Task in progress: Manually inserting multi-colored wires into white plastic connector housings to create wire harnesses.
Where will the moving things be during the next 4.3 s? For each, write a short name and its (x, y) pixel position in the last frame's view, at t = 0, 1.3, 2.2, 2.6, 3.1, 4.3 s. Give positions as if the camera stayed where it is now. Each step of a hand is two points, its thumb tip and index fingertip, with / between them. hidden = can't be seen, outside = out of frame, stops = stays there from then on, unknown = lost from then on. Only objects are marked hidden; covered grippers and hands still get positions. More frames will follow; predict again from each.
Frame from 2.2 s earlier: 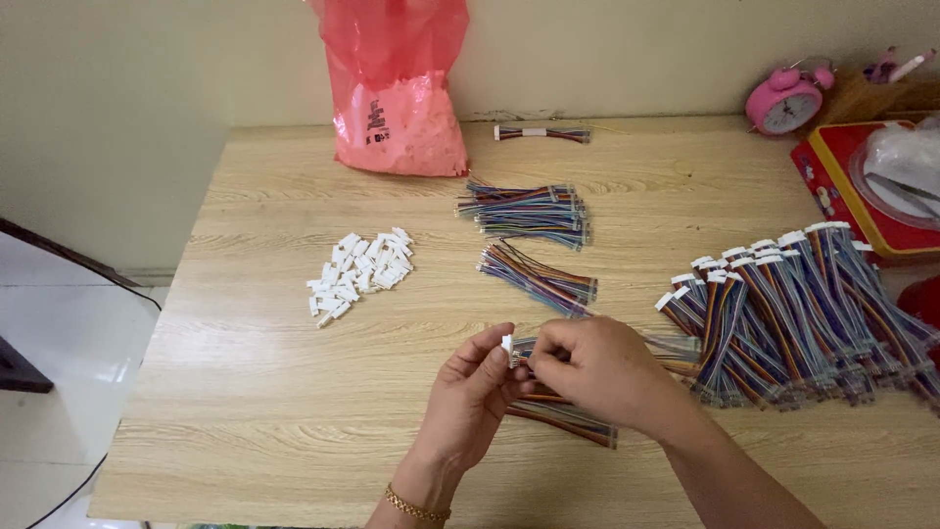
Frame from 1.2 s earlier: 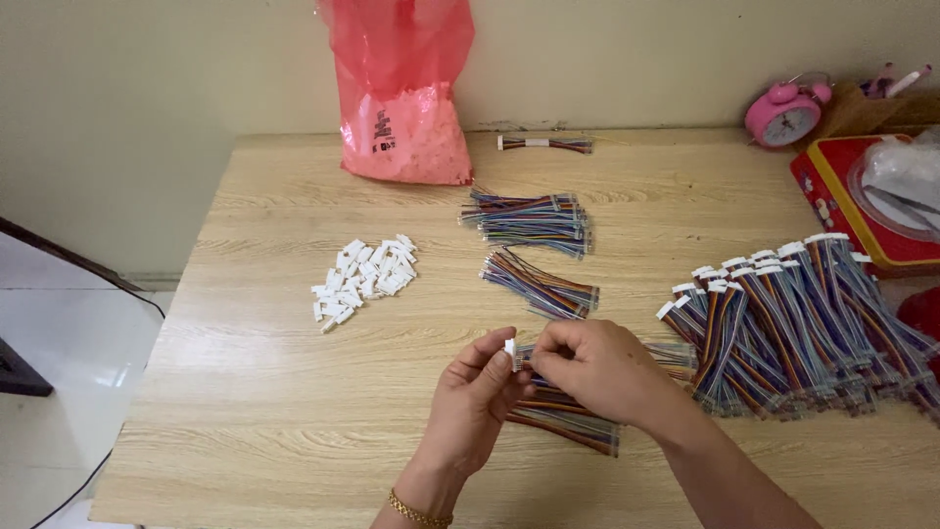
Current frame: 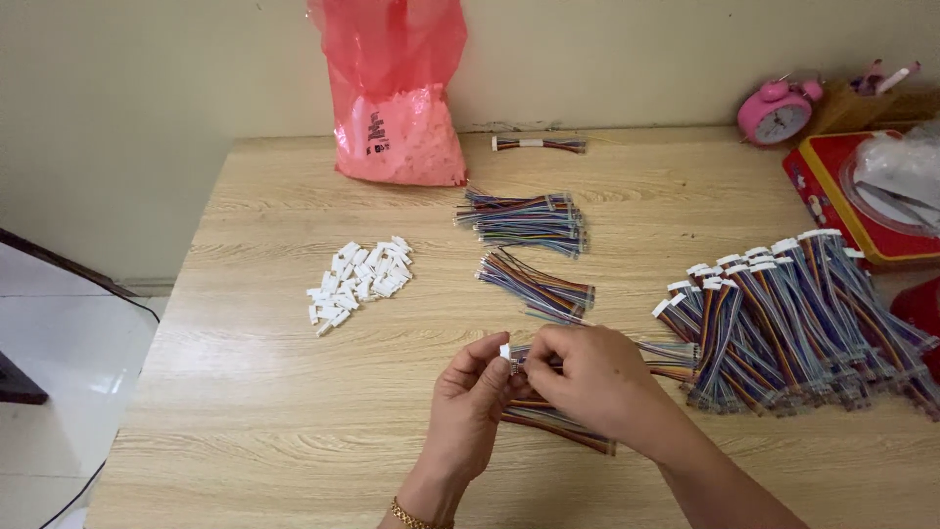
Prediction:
small bunch of colored wires: (608, 356) (605, 345) (596, 350) (592, 348) (589, 342) (602, 347)

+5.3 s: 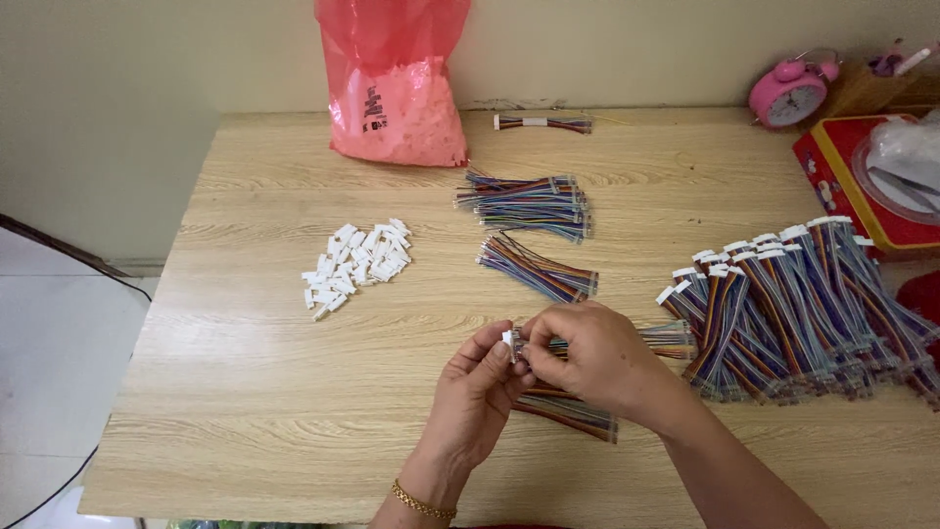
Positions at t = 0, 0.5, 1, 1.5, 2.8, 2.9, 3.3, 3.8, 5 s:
white connector with colored wires: (510, 342) (511, 343) (510, 340) (514, 343) (513, 342) (509, 344) (484, 336) (452, 335) (476, 341)
small bunch of colored wires: (608, 336) (608, 337) (610, 340) (606, 333) (606, 348) (602, 353) (557, 339) (532, 329) (503, 334)
left hand: (501, 344)/(510, 328) (503, 344)/(512, 328) (502, 345)/(509, 327) (510, 353)/(514, 331) (503, 348)/(511, 329) (496, 343)/(507, 325) (480, 342)/(491, 336) (450, 341)/(459, 332) (541, 341)/(552, 348)
right hand: (526, 354)/(543, 349) (528, 354)/(547, 352) (523, 361)/(532, 334) (528, 355)/(542, 354) (526, 356)/(539, 365) (521, 356)/(534, 363) (551, 328)/(547, 308) (585, 337)/(589, 344) (561, 349)/(568, 350)

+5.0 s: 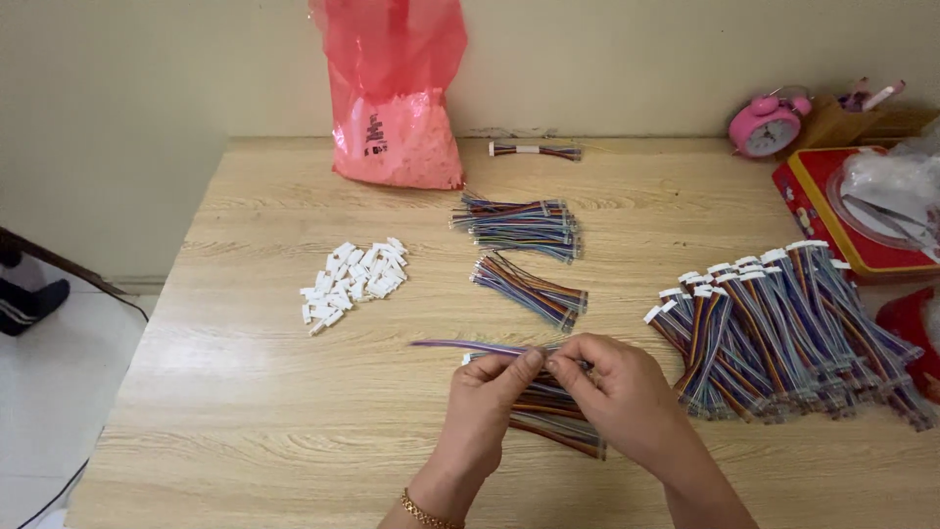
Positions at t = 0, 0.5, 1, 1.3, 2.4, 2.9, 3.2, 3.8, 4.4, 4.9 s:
small bunch of colored wires: (496, 350) (501, 356) (540, 373) (557, 386) (559, 384) (566, 383) (583, 385) (572, 389) (584, 386) (584, 384)
left hand: (533, 357)/(544, 364) (501, 353)/(511, 356) (463, 342)/(474, 350) (493, 347)/(501, 351) (498, 353)/(511, 364) (506, 362)/(516, 361) (506, 361)/(516, 361) (499, 359)/(513, 369) (479, 381)/(482, 374) (491, 376)/(502, 392)
right hand: (553, 364)/(559, 366) (573, 372)/(577, 388) (605, 362)/(603, 379) (521, 354)/(519, 341) (524, 366)/(528, 364) (525, 366)/(531, 370) (525, 363)/(534, 361) (526, 371)/(533, 377) (535, 364)/(537, 374) (535, 363)/(536, 373)

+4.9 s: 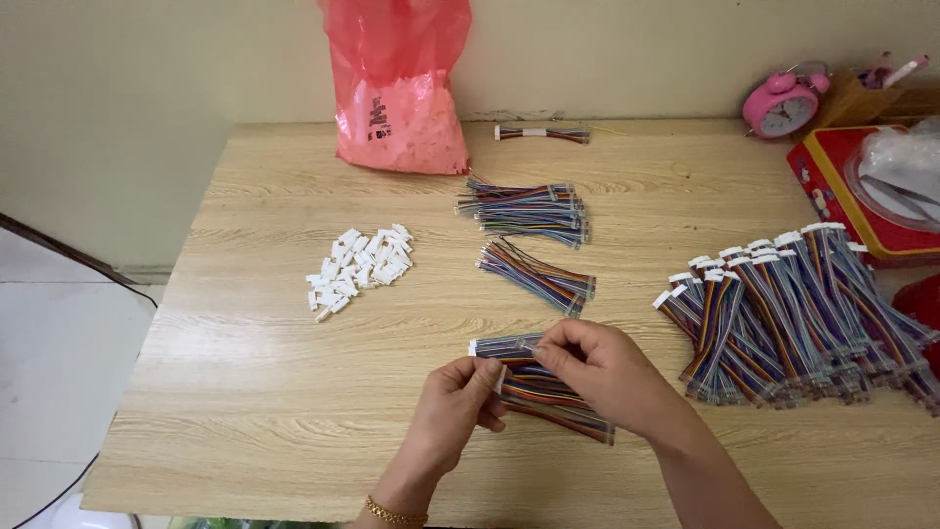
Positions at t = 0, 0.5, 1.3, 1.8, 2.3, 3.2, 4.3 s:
small bunch of colored wires: (590, 373) (591, 372) (583, 384) (587, 384) (588, 389) (595, 392) (603, 395)
right hand: (540, 352)/(541, 362) (540, 348)/(544, 358) (532, 368)/(544, 378) (534, 367)/(546, 371) (532, 373)/(544, 375) stops

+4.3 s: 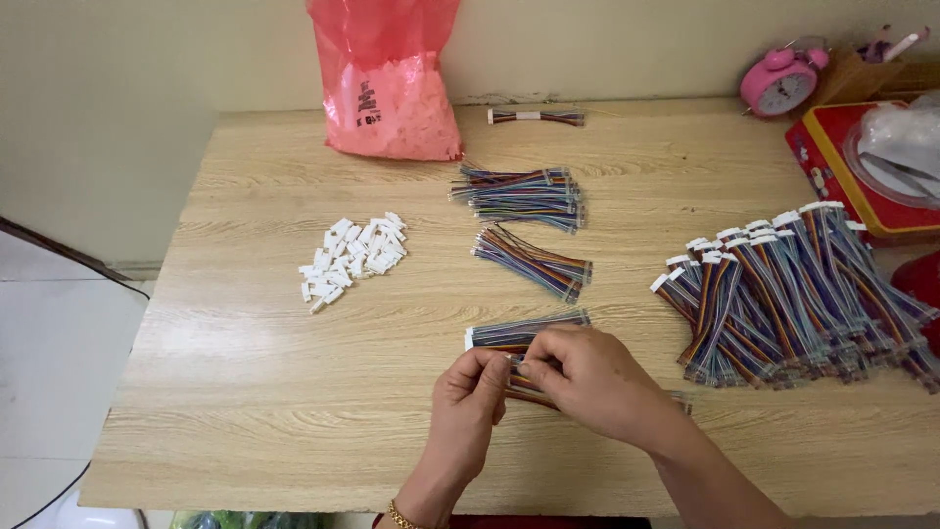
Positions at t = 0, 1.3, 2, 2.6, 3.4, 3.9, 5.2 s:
white connector with colored wires: (511, 367) (473, 345) hidden hidden hidden hidden hidden
bunch of loose multicolored wires: hidden (522, 260) (488, 295) (493, 318) (533, 335) (541, 348) (534, 351)
left hand: (502, 358)/(511, 370) (477, 350)/(473, 332) (535, 331)/(541, 351) (525, 336)/(535, 359) (466, 321)/(479, 327) (497, 335)/(508, 336) (490, 337)/(502, 337)
right hand: (525, 368)/(538, 368) (545, 292)/(566, 274) (558, 342)/(559, 362) (556, 358)/(555, 363) (585, 351)/(581, 345) (516, 345)/(511, 326) (513, 346)/(509, 346)

